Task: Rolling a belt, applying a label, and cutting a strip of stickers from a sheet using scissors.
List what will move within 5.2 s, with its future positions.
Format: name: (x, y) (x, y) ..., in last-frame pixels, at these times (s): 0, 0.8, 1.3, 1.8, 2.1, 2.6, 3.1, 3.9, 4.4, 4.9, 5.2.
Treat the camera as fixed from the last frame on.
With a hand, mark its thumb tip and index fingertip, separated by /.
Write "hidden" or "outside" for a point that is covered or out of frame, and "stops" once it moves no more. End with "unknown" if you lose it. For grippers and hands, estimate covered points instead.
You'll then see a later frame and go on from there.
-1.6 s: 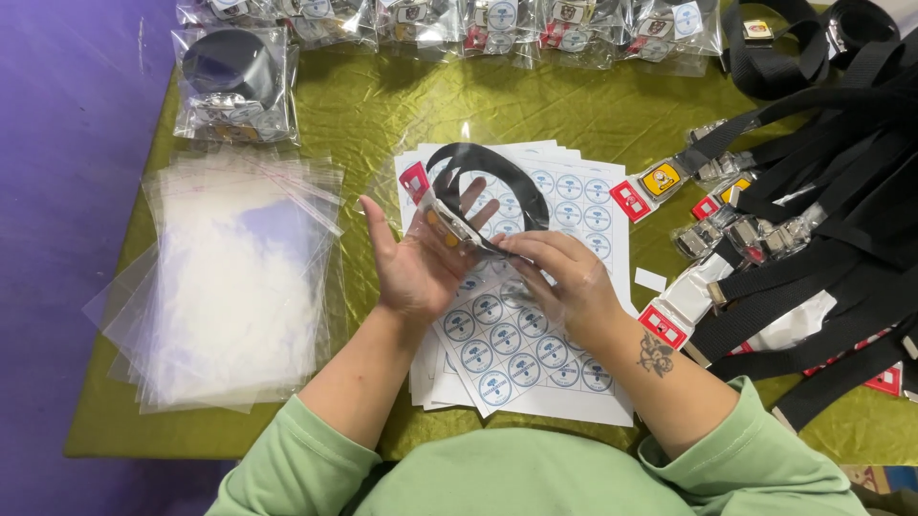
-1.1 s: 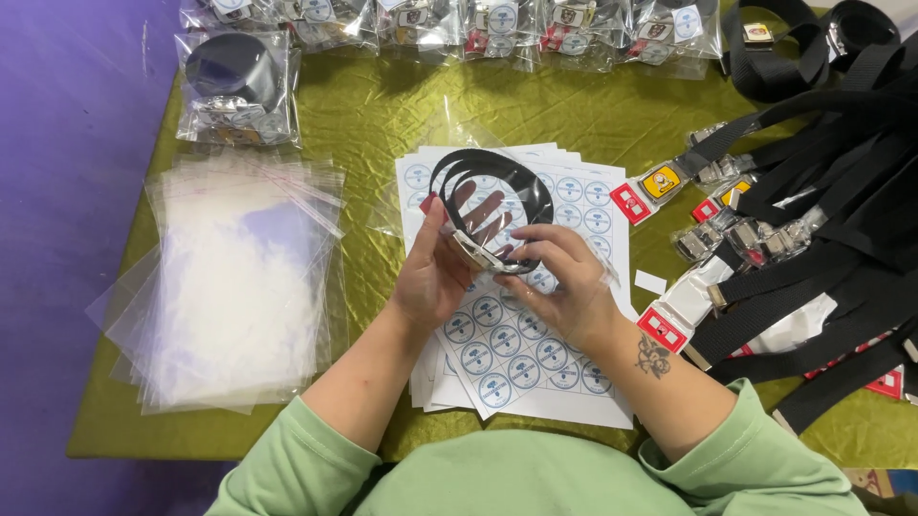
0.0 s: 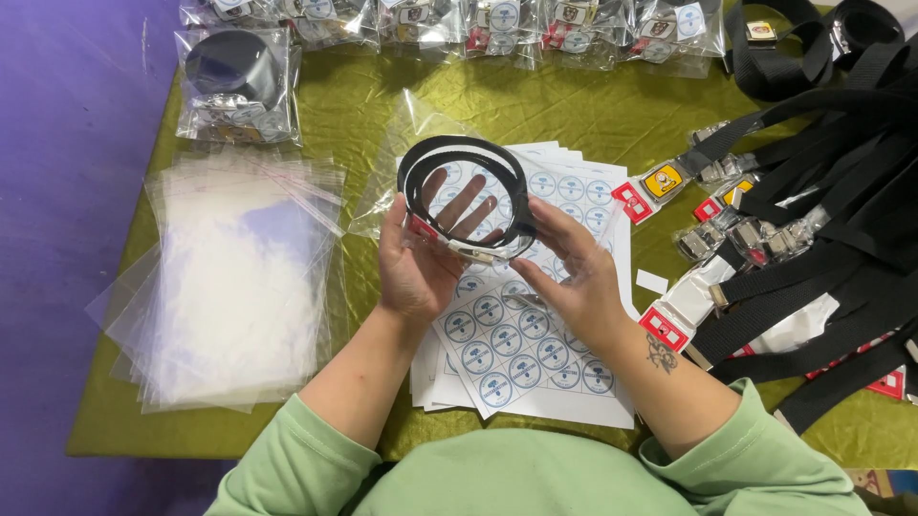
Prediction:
coiled black belt in clear bag: (463, 198) (481, 212) (493, 204) (484, 199) (494, 201) (509, 208) (492, 191) (484, 139) stops
black-handled scissors: hidden hidden hidden hidden (556, 307) (556, 307) (556, 307) (556, 307) (556, 307) (559, 293) (562, 274)
partial sheet of round blue stickers: (502, 341) (502, 341) (502, 341) (502, 341) (502, 341) (502, 341) (502, 341) (502, 341) (502, 341) (502, 341) (525, 320)
left hand: (398, 195)/(443, 171) (417, 204)/(463, 176) (456, 219)/(490, 187) (468, 215)/(460, 179) (480, 222)/(473, 179) (503, 235)/(494, 193) (453, 205)/(481, 195) (493, 236)/(502, 225) (510, 278)/(512, 256) (475, 266)/(473, 266) (511, 309)/(486, 280)
right hand: (511, 265)/(529, 204) (495, 294)/(534, 194) (503, 276)/(559, 184) (497, 281)/(547, 188) (508, 271)/(561, 183) (500, 274)/(563, 182) (523, 247)/(546, 195) (556, 220)/(551, 200) (612, 237)/(586, 241) (585, 302)/(583, 286) (582, 289)/(589, 269)

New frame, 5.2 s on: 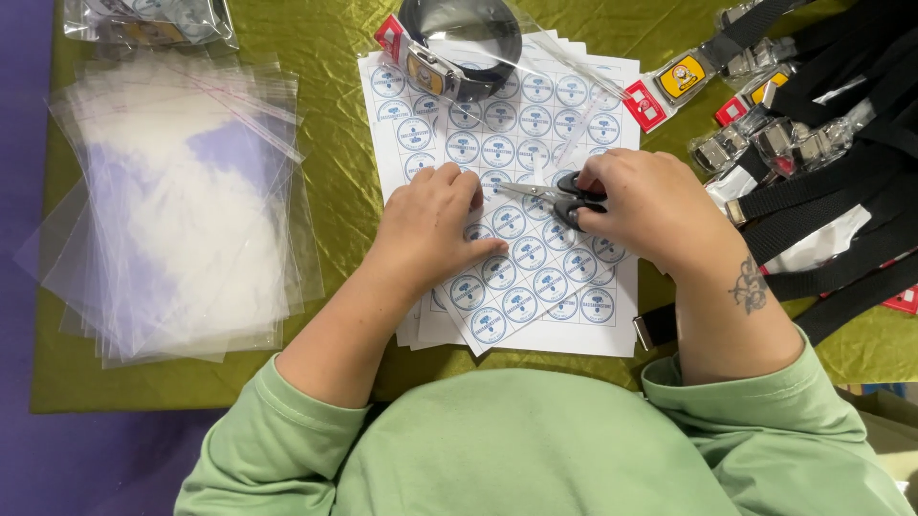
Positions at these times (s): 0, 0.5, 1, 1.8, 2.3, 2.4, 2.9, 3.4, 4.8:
black-handled scissors: (561, 198) (556, 150) (682, 127) (499, 187) (477, 199) (475, 208) (480, 207) (481, 205) (479, 199)
partial sheet of round blue stickers: (516, 258) (529, 265) (520, 264) (309, 9) outside outside outside outside (309, 4)
left hand: (502, 241)/(472, 208) (491, 241)/(485, 212) (444, 260)/(449, 259) (340, 89)/(319, 39) (353, 107)/(329, 67) (359, 122)/(329, 80) (325, 89)/(294, 55) (352, 85)/(335, 77) (357, 87)/(340, 75)
right hand: (583, 214)/(590, 190) (561, 180)/(579, 147) (690, 154)/(701, 140) (493, 239)/(498, 208) (473, 258)/(469, 227) (472, 265)/(471, 230) (483, 262)/(472, 232) (487, 257)/(473, 230) (484, 249)/(471, 223)

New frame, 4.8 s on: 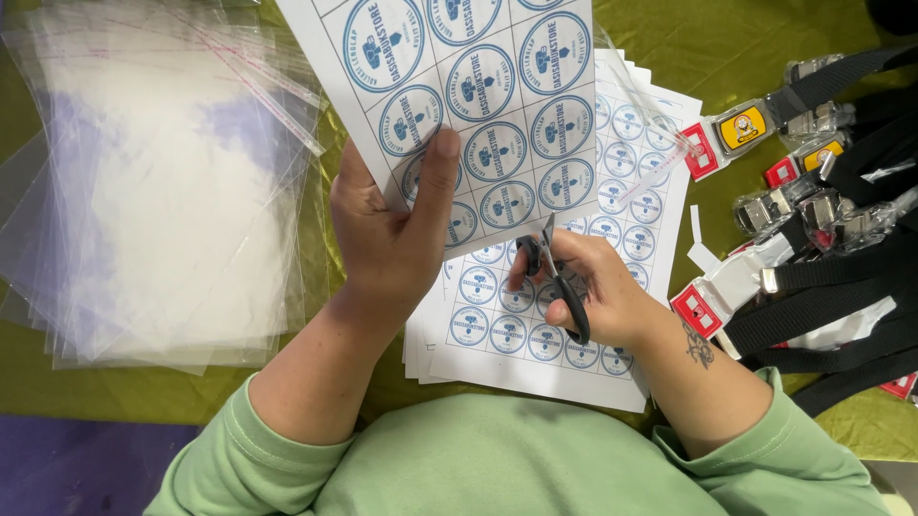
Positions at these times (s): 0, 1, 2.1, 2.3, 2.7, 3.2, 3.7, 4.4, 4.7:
partial sheet of round blue stickers: (470, 83) (461, 79) (446, 59) (451, 60) (475, 64) (472, 66) (499, 84) (504, 86) (518, 101)
left hand: (444, 131)/(421, 108) (438, 136)/(421, 108) (444, 144)/(432, 115) (447, 146)/(435, 116) (461, 157)/(449, 127) (479, 168)/(436, 121) (508, 179)/(462, 140) (513, 181)/(466, 152) (519, 190)/(479, 158)
right hand: (540, 319)/(512, 268) (521, 305)/(519, 283) (517, 283)/(527, 279) (517, 292)/(528, 283) (517, 297)/(529, 284) (519, 285)/(530, 281) (529, 292)/(537, 277) (528, 283)/(539, 274) (529, 280)/(547, 274)

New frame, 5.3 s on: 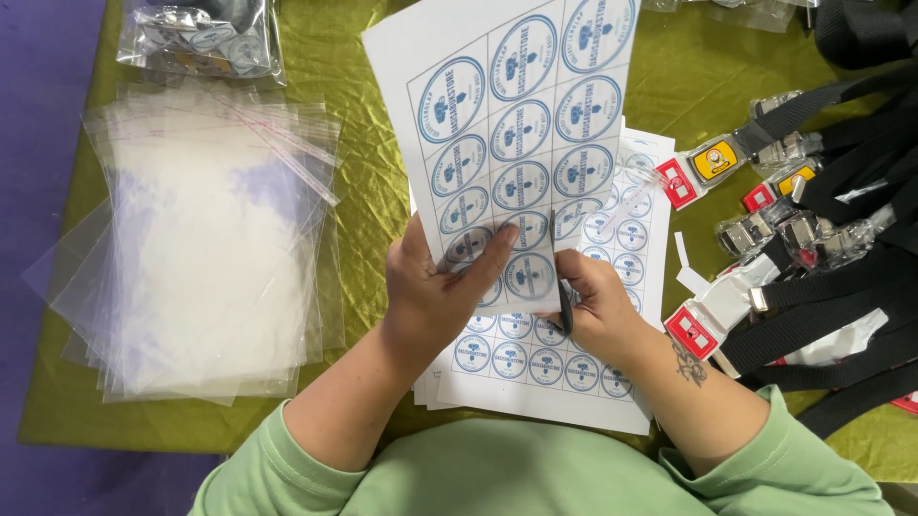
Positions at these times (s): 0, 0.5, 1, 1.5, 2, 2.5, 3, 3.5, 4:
partial sheet of round blue stickers: (514, 155) (509, 151) (483, 159) (501, 166) (476, 170) (486, 178) (489, 181) (484, 186) (507, 199)
left hand: (512, 229)/(483, 206) (512, 226)/(487, 203) (488, 214)/(460, 194) (502, 218)/(473, 196) (474, 214)/(446, 179) (487, 213)/(462, 193) (493, 214)/(471, 201) (484, 211)/(456, 194) (500, 219)/(473, 199)

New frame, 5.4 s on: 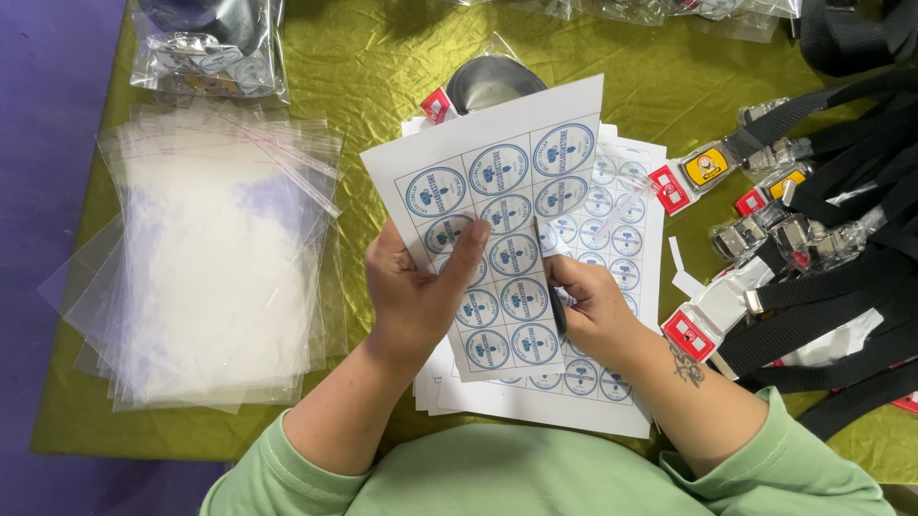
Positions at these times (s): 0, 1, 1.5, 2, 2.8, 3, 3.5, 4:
partial sheet of round blue stickers: (499, 226) (509, 237) (500, 239) (514, 255) (513, 276) (517, 291) (515, 281) (507, 296)
left hand: (475, 224)/(460, 211) (497, 232)/(477, 217) (488, 227)/(472, 212) (504, 233)/(489, 213) (496, 232)/(486, 231) (511, 234)/(496, 236) (486, 237)/(477, 240) (496, 225)/(486, 242)

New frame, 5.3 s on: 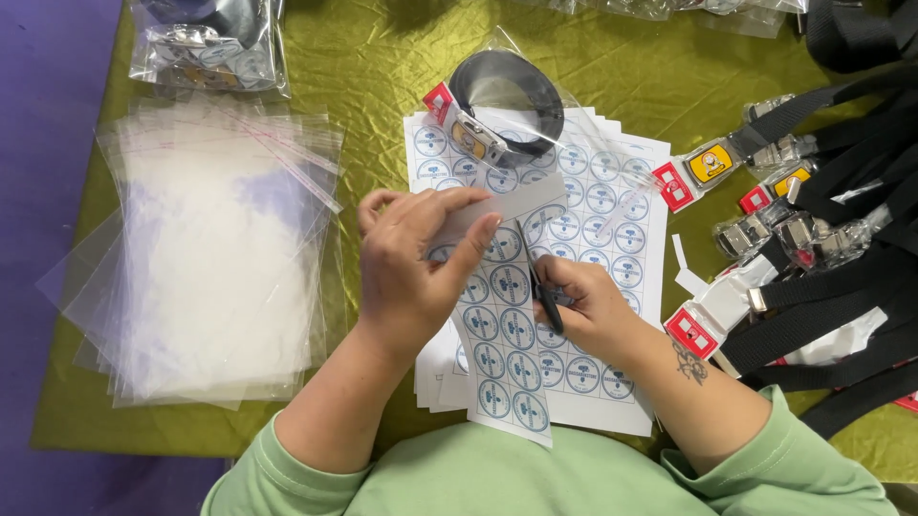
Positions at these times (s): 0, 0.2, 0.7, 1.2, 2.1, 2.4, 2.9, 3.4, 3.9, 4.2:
black-handled scissors: (541, 287) (538, 287) (542, 292) (541, 288) (541, 285) (542, 284) (541, 284) (589, 236) (582, 239) (564, 248)
partial sheet of round blue stickers: (495, 304) (495, 306) (497, 315) (497, 316) (499, 319) (498, 320) (501, 322) (507, 312) (521, 311) (503, 332)
left hand: (496, 224)/(486, 204) (496, 218)/(484, 210) (504, 226)/(495, 224) (501, 220)/(492, 224) (503, 228)/(496, 241) (505, 229)/(496, 239) (507, 230)/(498, 239) (487, 204)/(479, 217) (497, 215)/(489, 225) (462, 228)/(454, 228)
right hand: (527, 306)/(552, 304) (517, 305)/(533, 300) (521, 308)/(536, 299) (520, 307)/(536, 300) (523, 303)/(543, 301) (526, 304)/(541, 303) (526, 304)/(544, 302) (551, 255)/(560, 260) (551, 262)/(566, 253) (557, 274)/(575, 249)

